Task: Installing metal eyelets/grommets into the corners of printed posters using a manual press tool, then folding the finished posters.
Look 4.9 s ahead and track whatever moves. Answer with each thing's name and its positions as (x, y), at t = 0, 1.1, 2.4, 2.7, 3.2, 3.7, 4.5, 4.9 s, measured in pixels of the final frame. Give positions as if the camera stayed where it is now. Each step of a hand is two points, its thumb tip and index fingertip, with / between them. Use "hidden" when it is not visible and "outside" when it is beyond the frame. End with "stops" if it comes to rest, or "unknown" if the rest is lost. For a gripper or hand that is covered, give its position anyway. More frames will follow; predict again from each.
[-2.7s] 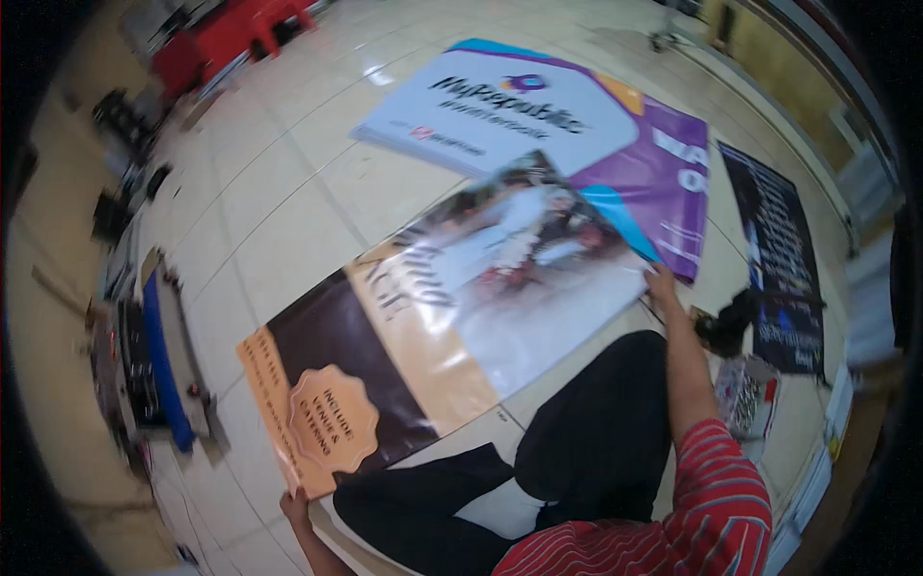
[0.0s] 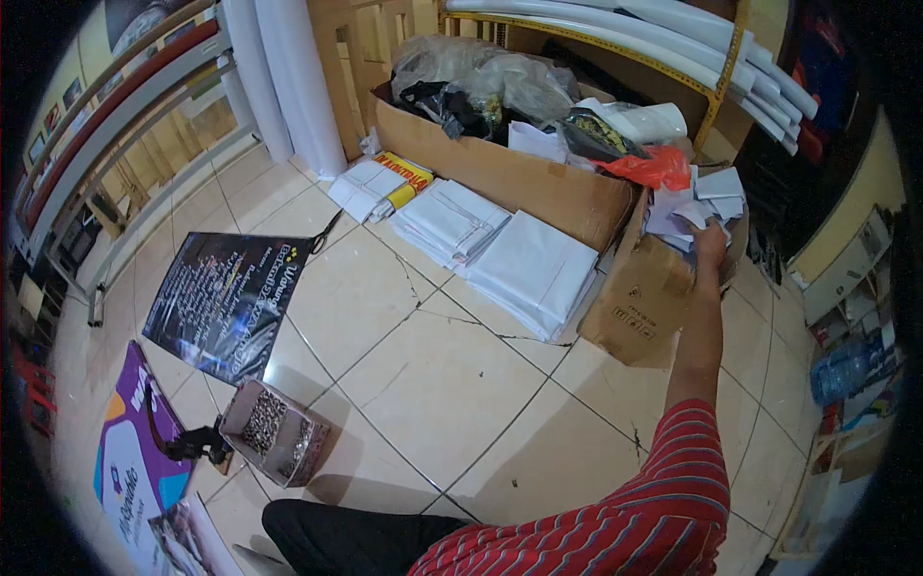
orange and brown wedding poster with white back: (190, 541) (190, 541) (190, 541) (190, 541) (190, 541) (190, 541) outside outside
long white liner sheet: (698, 215) hidden outside outside outside outside outside outside

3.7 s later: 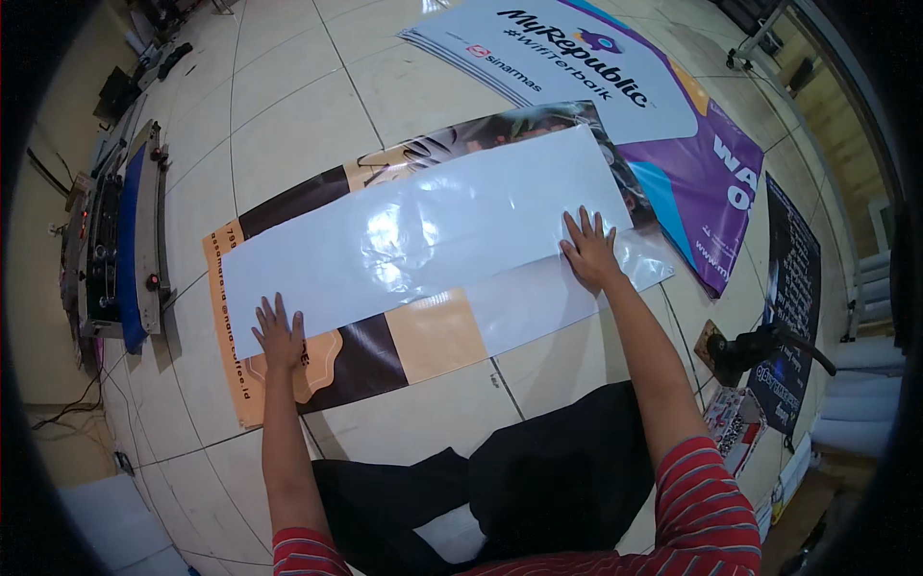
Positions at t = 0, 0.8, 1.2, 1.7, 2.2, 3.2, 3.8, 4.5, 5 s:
orange and brown wedding poster with white back: (440, 259) (393, 290) (398, 310) (405, 349) (402, 350) (403, 334) (408, 350) (416, 351) (417, 349)
long white liner sheet: (428, 238) (410, 289) (410, 289) (410, 289) (410, 289) (410, 289) (410, 289) hidden hidden
left hand: (299, 315)/(276, 296) (247, 423)/(240, 426) (207, 435)/(208, 436) (214, 466)/(213, 460) (193, 392)/(204, 397) (226, 423)/(231, 430) (225, 412)/(225, 420) (228, 418)/(227, 424) (228, 428)/(234, 437)
right hand: (565, 246)/(570, 215) (668, 273)/(676, 264) (687, 263)/(689, 267) (711, 293)/(708, 290) (686, 226)/(679, 231) (676, 282)/(673, 286) (658, 258)/(662, 264) (659, 268)/(662, 267) (661, 275)/(665, 279)

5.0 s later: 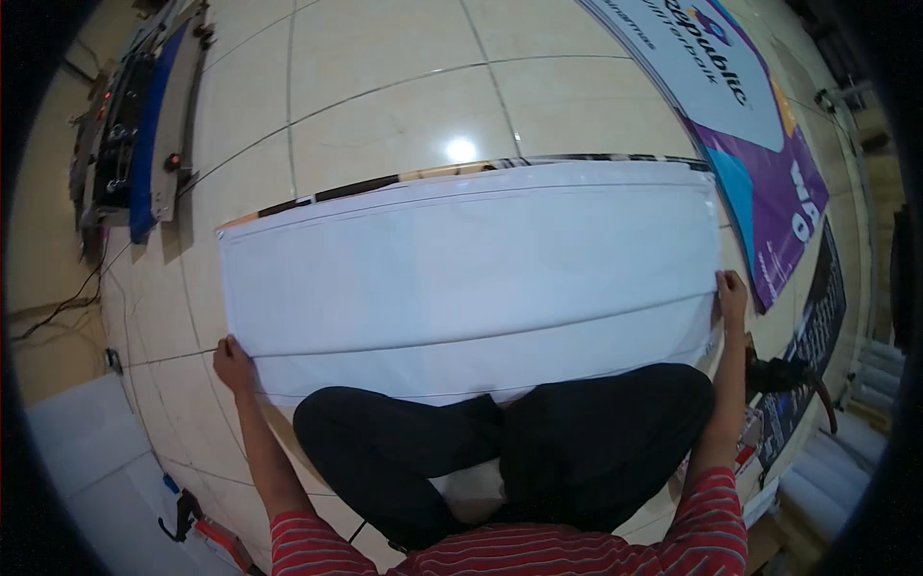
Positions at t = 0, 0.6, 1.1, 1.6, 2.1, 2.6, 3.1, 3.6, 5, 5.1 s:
orange and brown wedding poster with white back: (476, 281) (480, 277) (508, 276) (551, 263) (568, 272) (519, 264) (457, 286) (459, 285) (463, 351) (461, 343)
left hand: (230, 336)/(235, 346) (347, 272)/(340, 255) (527, 186)/(512, 167) (529, 169)/(514, 167) (544, 165)/(538, 148) (543, 211)/(530, 173) (231, 348)/(225, 342) (241, 352)/(239, 357) (177, 389)/(175, 376) (168, 374)/(170, 363)
right hand: (718, 272)/(718, 276) (712, 261)/(721, 256) (708, 250)/(713, 254) (712, 261)/(713, 260) (699, 263)/(707, 252) (691, 274)/(708, 255) (711, 266)/(712, 266) (715, 268)/(715, 270) (776, 309)/(773, 295) (779, 297)/(775, 281)

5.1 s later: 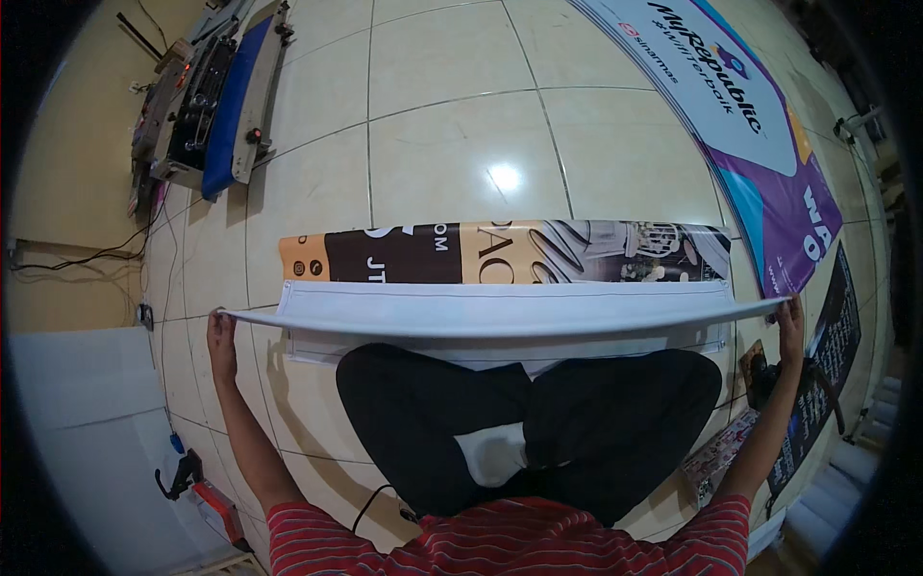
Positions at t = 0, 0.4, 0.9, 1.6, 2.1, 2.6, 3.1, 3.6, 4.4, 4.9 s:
orange and brown wedding poster with white back: (508, 295) (513, 243) (485, 278) (528, 81) (523, 167) (521, 216) (513, 220) (501, 257) (504, 224) (480, 243)
left hand: (223, 313)/(226, 306) (260, 244)/(273, 245) (290, 306)/(290, 313) (159, 135)/(163, 139) (261, 274)/(266, 278) (283, 316)/(287, 311) (289, 319)/(289, 316) (235, 303)/(236, 293) (278, 265)/(281, 265) (284, 300)/(278, 303)
right hand: (785, 302)/(782, 290) (745, 247)/(735, 247) (734, 289)/(730, 293) (858, 146)/(854, 150) (778, 248)/(772, 248) (726, 278)/(725, 278) (736, 272)/(736, 272) (777, 292)/(775, 280) (728, 251)/(726, 247) (727, 274)/(726, 277)

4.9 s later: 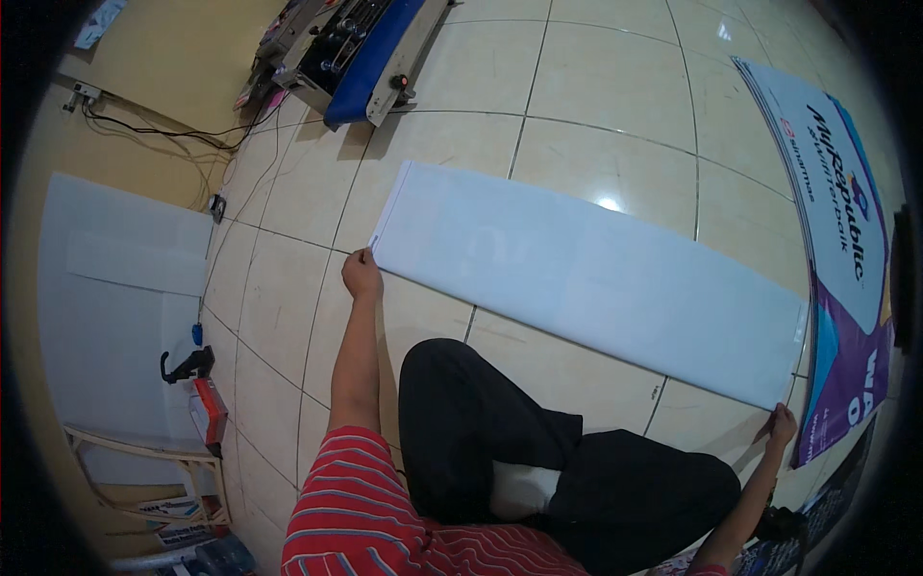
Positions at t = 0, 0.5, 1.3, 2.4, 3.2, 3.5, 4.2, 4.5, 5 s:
orange and brown wedding poster with white back: (591, 281) (596, 292) (663, 244) (664, 212) (658, 217) (674, 153) (653, 226) (647, 233) (644, 231)
left hand: (371, 253)/(363, 252) (360, 262)/(360, 272) (515, 152)/(519, 154) (608, 228)/(591, 203) (596, 248)/(603, 238) (603, 203)/(587, 213) (540, 279)/(527, 278) (550, 260)/(588, 222) (576, 243)/(586, 218)
right hand: (780, 402)/(778, 405) (774, 410)/(771, 409) (742, 433)/(738, 433) (682, 363)/(683, 351) (705, 284)/(698, 270) (712, 256)/(710, 263) (693, 376)/(694, 367) (687, 344)/(696, 289) (684, 311)/(695, 275)

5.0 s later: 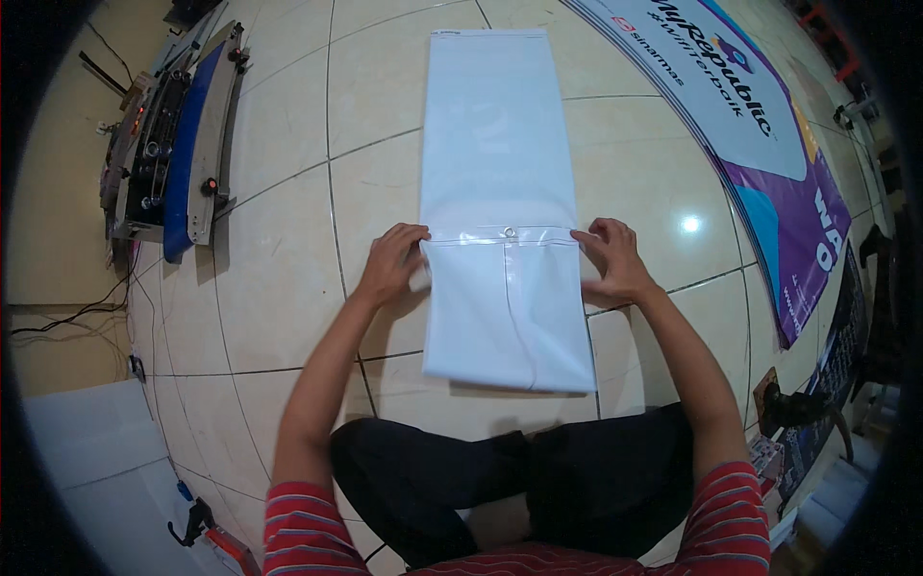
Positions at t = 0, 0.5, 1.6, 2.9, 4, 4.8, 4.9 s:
orange and brown wedding poster with white back: (500, 216) (508, 170) (491, 256) (479, 263) (478, 267) (488, 307) (492, 312)
left hand: (431, 268)/(432, 235) (426, 259)/(433, 262) (390, 326)/(381, 266) (424, 314)/(415, 321) (414, 249)/(375, 226) (480, 382)/(482, 379) (492, 388)/(494, 382)
right hand: (584, 278)/(581, 233) (591, 254)/(594, 255) (605, 333)/(594, 266) (569, 293)/(577, 284) (501, 210)/(525, 167) (539, 319)/(545, 309) (539, 322)/(547, 314)

